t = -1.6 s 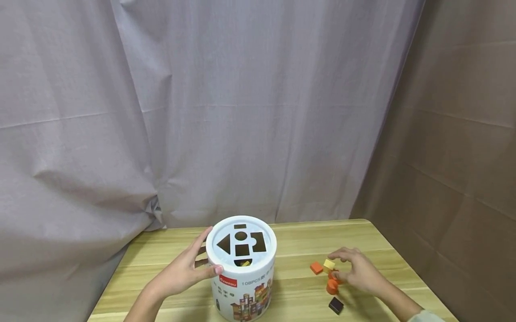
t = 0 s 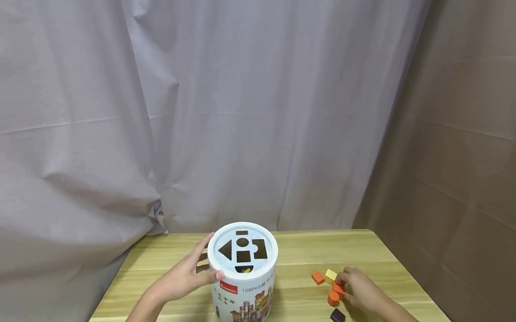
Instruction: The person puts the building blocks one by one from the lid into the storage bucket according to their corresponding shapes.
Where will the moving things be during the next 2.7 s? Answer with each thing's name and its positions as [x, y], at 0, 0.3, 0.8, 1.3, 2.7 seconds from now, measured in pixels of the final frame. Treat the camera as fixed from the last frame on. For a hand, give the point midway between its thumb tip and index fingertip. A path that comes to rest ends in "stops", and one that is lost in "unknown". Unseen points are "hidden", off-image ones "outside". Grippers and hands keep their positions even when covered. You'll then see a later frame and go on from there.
orange cube block: [339, 288] [339, 284] [326, 272] [309, 260] [273, 253]
right hand: [346, 290] [347, 284] [332, 272] [317, 260] [288, 249]

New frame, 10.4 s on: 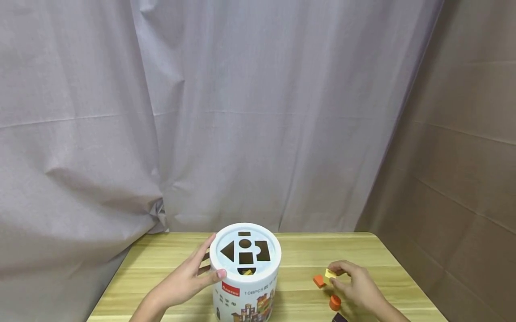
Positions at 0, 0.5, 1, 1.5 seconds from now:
yellow cube block: [331, 275] [318, 265] [301, 258] [287, 255]
right hand: [336, 273] [325, 262] [309, 253] [297, 249]

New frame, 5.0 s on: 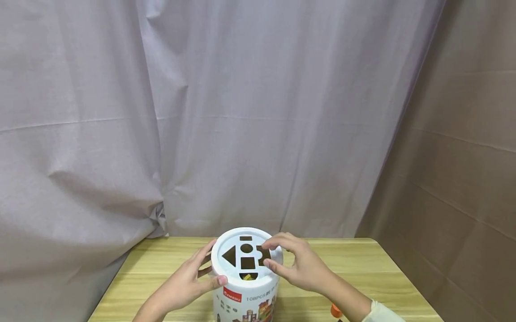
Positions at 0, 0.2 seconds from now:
right hand: [271, 254] [285, 252]

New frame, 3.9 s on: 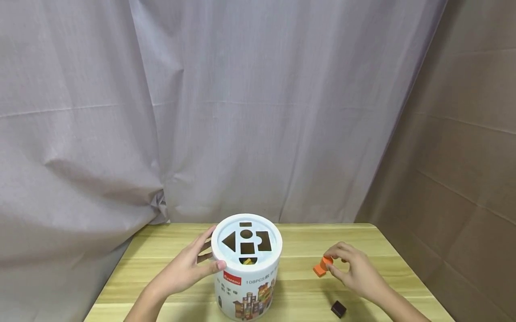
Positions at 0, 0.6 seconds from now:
orange cylinder block: [327, 262] [307, 242]
right hand: [331, 262] [315, 240]

